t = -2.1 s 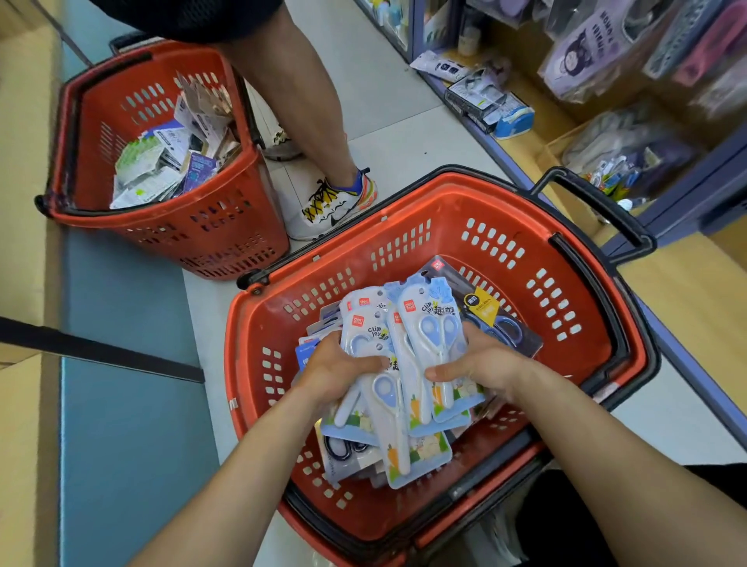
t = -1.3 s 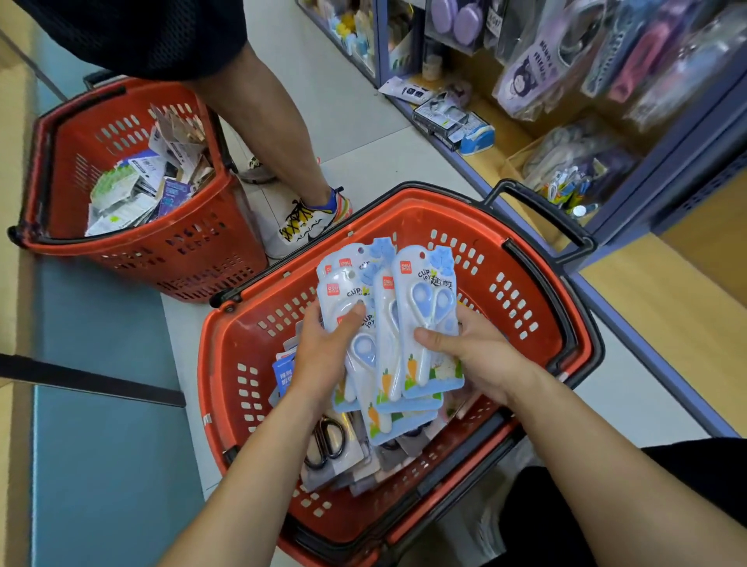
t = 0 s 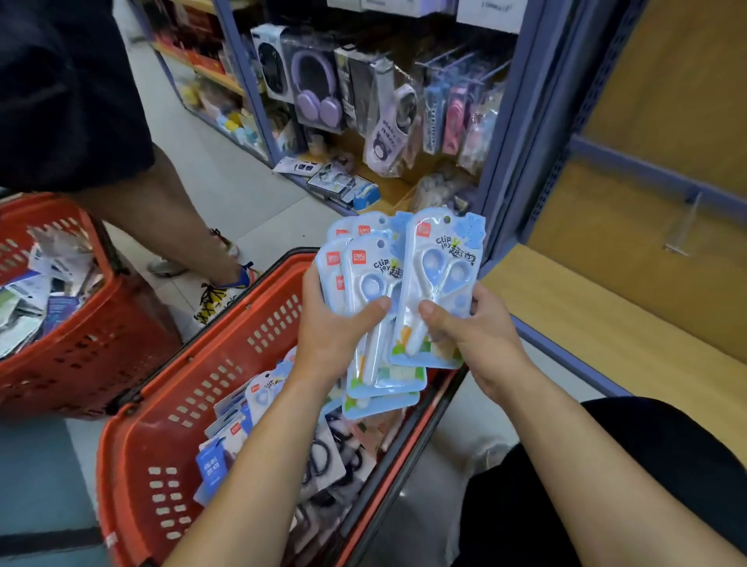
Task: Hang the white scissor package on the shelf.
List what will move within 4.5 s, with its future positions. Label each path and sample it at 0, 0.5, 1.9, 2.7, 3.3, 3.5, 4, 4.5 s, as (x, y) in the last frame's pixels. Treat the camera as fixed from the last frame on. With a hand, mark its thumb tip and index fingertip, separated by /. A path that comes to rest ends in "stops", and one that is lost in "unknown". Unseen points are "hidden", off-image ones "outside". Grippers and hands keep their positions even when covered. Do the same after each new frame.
white scissor package: (439, 289) outside outside outside outside outside outside hidden
white scissor package: (377, 311) outside outside outside outside outside outside outside
white scissor package: (340, 292) outside outside outside outside outside outside outside
left hand: (391, 303)/(341, 255) (728, 233)/(670, 128) outside outside outside outside outside outside
right hand: (418, 306)/(434, 287) outside outside outside outside outside outside outside

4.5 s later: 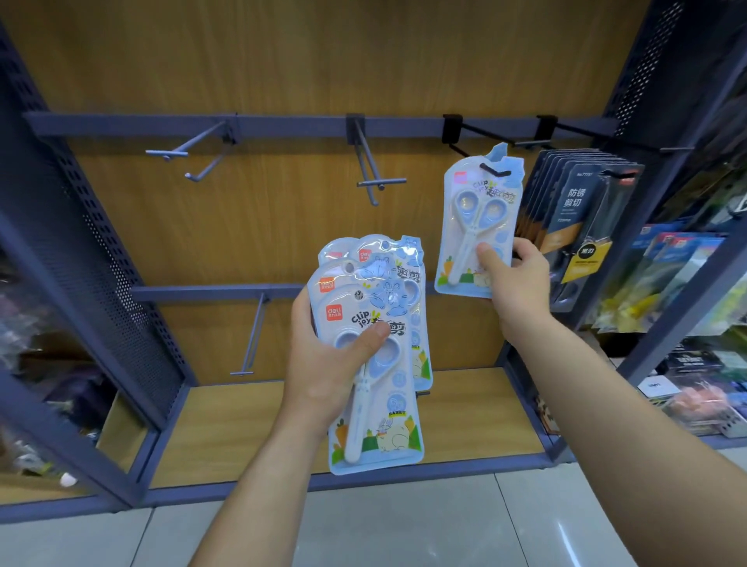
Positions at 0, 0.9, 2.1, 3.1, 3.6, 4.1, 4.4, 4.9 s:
white scissor package: (371, 374) (426, 368) (511, 250) (472, 217) (472, 217) (472, 217) hidden hidden
white scissor package: (409, 313) (418, 266) (421, 330) (445, 323) (498, 248) (493, 240) (474, 218) (482, 221)
white scissor package: hidden (348, 340) (367, 354) (371, 358) (374, 356) (370, 356) (369, 355) (409, 356)
white scissor package: hidden (365, 263) (362, 257) (371, 264) (386, 268) (378, 267) (376, 264) (372, 287)
left hand: (386, 329)/(339, 284) (400, 327)/(347, 288) (382, 322)/(344, 288) (387, 324)/(350, 294) (388, 327)/(353, 303) (391, 327)/(352, 301) (389, 329)/(353, 307) (403, 342)/(363, 303)
right hand: (481, 242)/(487, 244) (420, 363)/(442, 377) (530, 250)/(527, 263) (462, 334)/(455, 339) (520, 259)/(511, 259) (516, 247)/(508, 252) (482, 259)/(495, 261) (431, 362)/(433, 364)

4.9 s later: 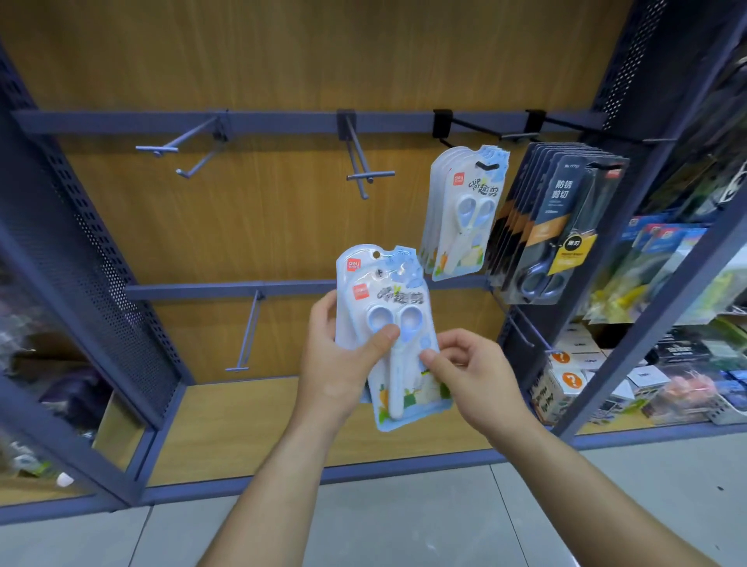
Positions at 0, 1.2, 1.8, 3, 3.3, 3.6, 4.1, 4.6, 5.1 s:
white scissor package: (399, 345) (469, 226) (470, 217) hidden hidden hidden hidden hidden hidden
white scissor package: (360, 275) (364, 317) (374, 321) (467, 222) (467, 227) (467, 227) hidden hidden hidden
left hand: (395, 333)/(355, 296) (379, 324)/(346, 287) (392, 329)/(363, 288) (375, 340)/(376, 329) (350, 360)/(339, 345) (87, 550)/(78, 516) unknown
right hand: (423, 353)/(425, 354) (490, 239)/(489, 247) (403, 352)/(411, 338) (462, 274)/(484, 271) (395, 394)/(415, 368) (193, 520)/(215, 457) outside outside outside

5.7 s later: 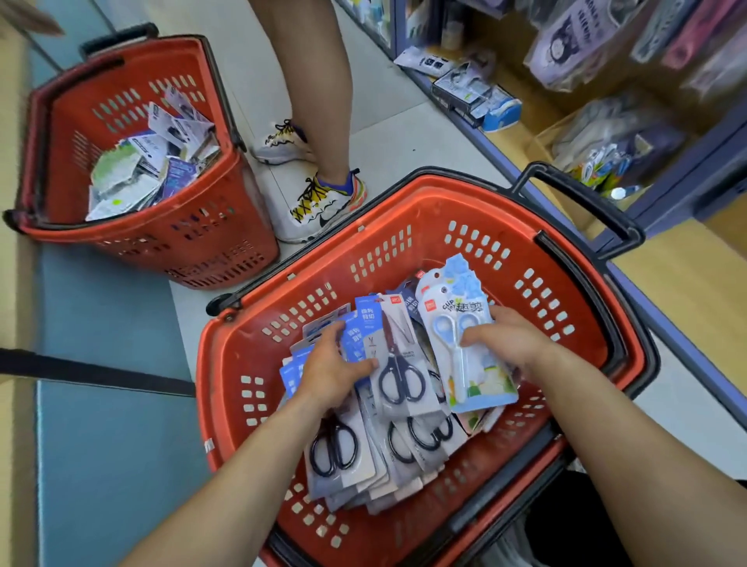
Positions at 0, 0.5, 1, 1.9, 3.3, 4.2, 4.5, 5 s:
white scissor package: (465, 341) (466, 340) (467, 329) (452, 367) (470, 366) (724, 309) hidden hidden
white scissor package: (438, 292) (437, 272) (437, 246) (416, 303) (414, 345) (476, 279) hidden hidden
gray-handled scissors on blue card: (394, 357) (410, 341) (401, 305) (406, 386) (420, 418) (545, 287) hidden hidden
black scissors on blue card: (364, 368) (386, 363) (369, 324) hidden hidden hidden hidden hidden
left hand: (376, 365)/(344, 325) (410, 337)/(382, 309) (391, 312)/(377, 280) (424, 352)/(418, 325) (445, 387)/(414, 332) (472, 326)/(454, 249) outside outside
right hand: (463, 342)/(456, 329) (458, 337)/(449, 320) (476, 330)/(452, 303) (449, 366)/(438, 341) (472, 364)/(472, 330) (718, 292)/(724, 278) unknown

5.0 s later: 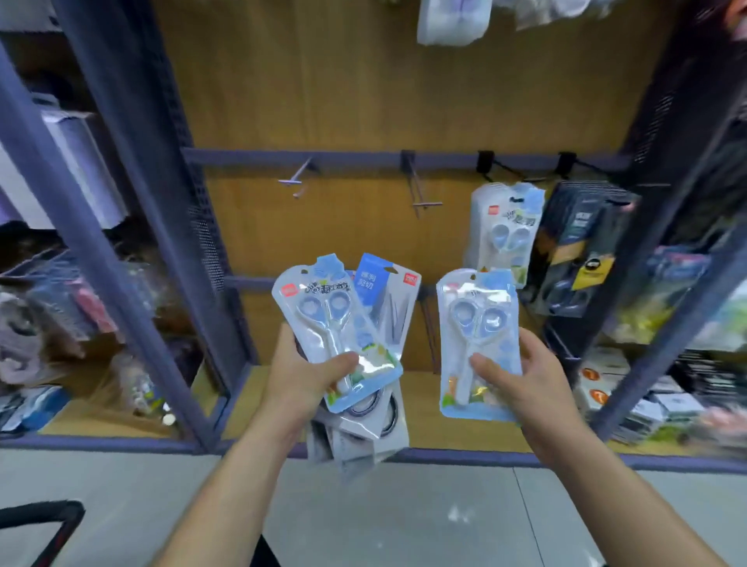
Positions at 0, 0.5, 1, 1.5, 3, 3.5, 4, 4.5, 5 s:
white scissor package: (479, 345) (515, 254) (514, 250) (498, 241) (487, 236) (487, 236) (487, 236) hidden hidden
white scissor package: (336, 334) (387, 302) (385, 308) (381, 309) (421, 288) (452, 286) (523, 255) (506, 247) (507, 243)
gray-handled scissors on blue card: (383, 327) (429, 280) (423, 288) (413, 290) (389, 331) (399, 319) (417, 311) (408, 311) (405, 307)
left hand: (357, 361)/(330, 320) (405, 332)/(382, 294) (399, 340)/(381, 302) (397, 341)/(378, 301) (405, 345)/(374, 306) (402, 342)/(373, 304) (409, 336)/(380, 301) (401, 336)/(373, 301) (402, 337)/(373, 301)
right hand: (473, 357)/(482, 334) (512, 272)/(528, 257) (513, 269)/(517, 262) (489, 262)/(517, 267) (443, 319)/(434, 337) (478, 314)/(472, 324) (545, 290)/(541, 296) (514, 283)/(511, 295) (405, 348)/(416, 329)

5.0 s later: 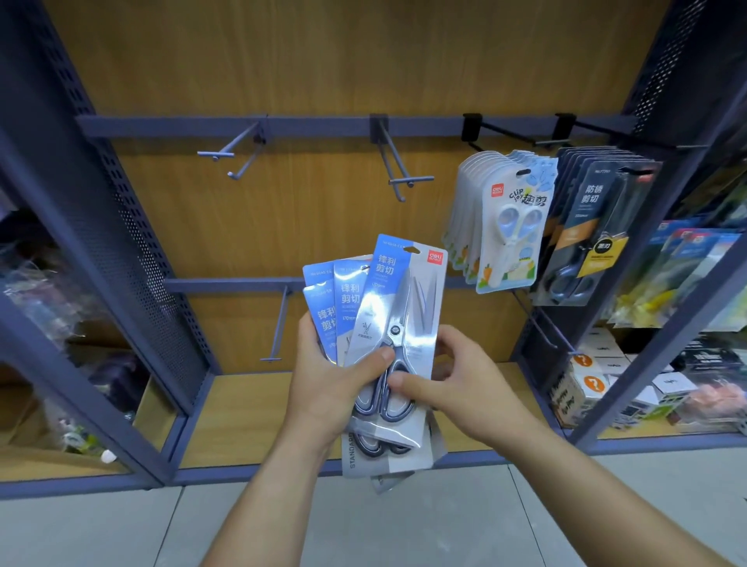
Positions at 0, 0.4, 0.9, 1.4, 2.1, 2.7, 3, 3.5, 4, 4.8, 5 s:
gray-handled scissors on blue card: (394, 339) (387, 330) (393, 322) (392, 295) (364, 205) (364, 205) (364, 205) (364, 205) hidden hidden hidden
black scissors on blue card: (350, 327) (346, 359) (320, 367) (308, 378) (338, 372) (392, 318) (406, 291) (391, 247) stops
black scissors on blue card: (324, 330) (314, 341) (274, 344) (264, 348) (291, 351) (317, 380) (316, 380) (321, 383) (347, 381) (406, 299) (406, 289)
black scissors on blue card: (319, 274) (314, 271) (270, 268) (262, 269) (287, 269) (273, 272) (279, 268) (291, 267) (306, 274) (316, 355) (318, 357)
left hand: (388, 357)/(347, 312) (354, 331)/(335, 310) (309, 329)/(291, 309) (302, 335)/(284, 316) (328, 332)/(311, 317) (288, 320)/(290, 310) (290, 321)/(292, 309) (301, 321)/(303, 314) (329, 330)/(318, 318) (309, 326)/(309, 313) (312, 326)/(310, 316)
right hand: (392, 375)/(405, 345) (395, 365)/(405, 344) (416, 359)/(416, 325) (419, 331)/(422, 293) (367, 385)/(376, 370) (418, 337)/(412, 329) (433, 306)/(431, 298) (405, 268)/(416, 270) (369, 377)/(377, 375) (423, 302)/(425, 305) (421, 284)/(425, 289)

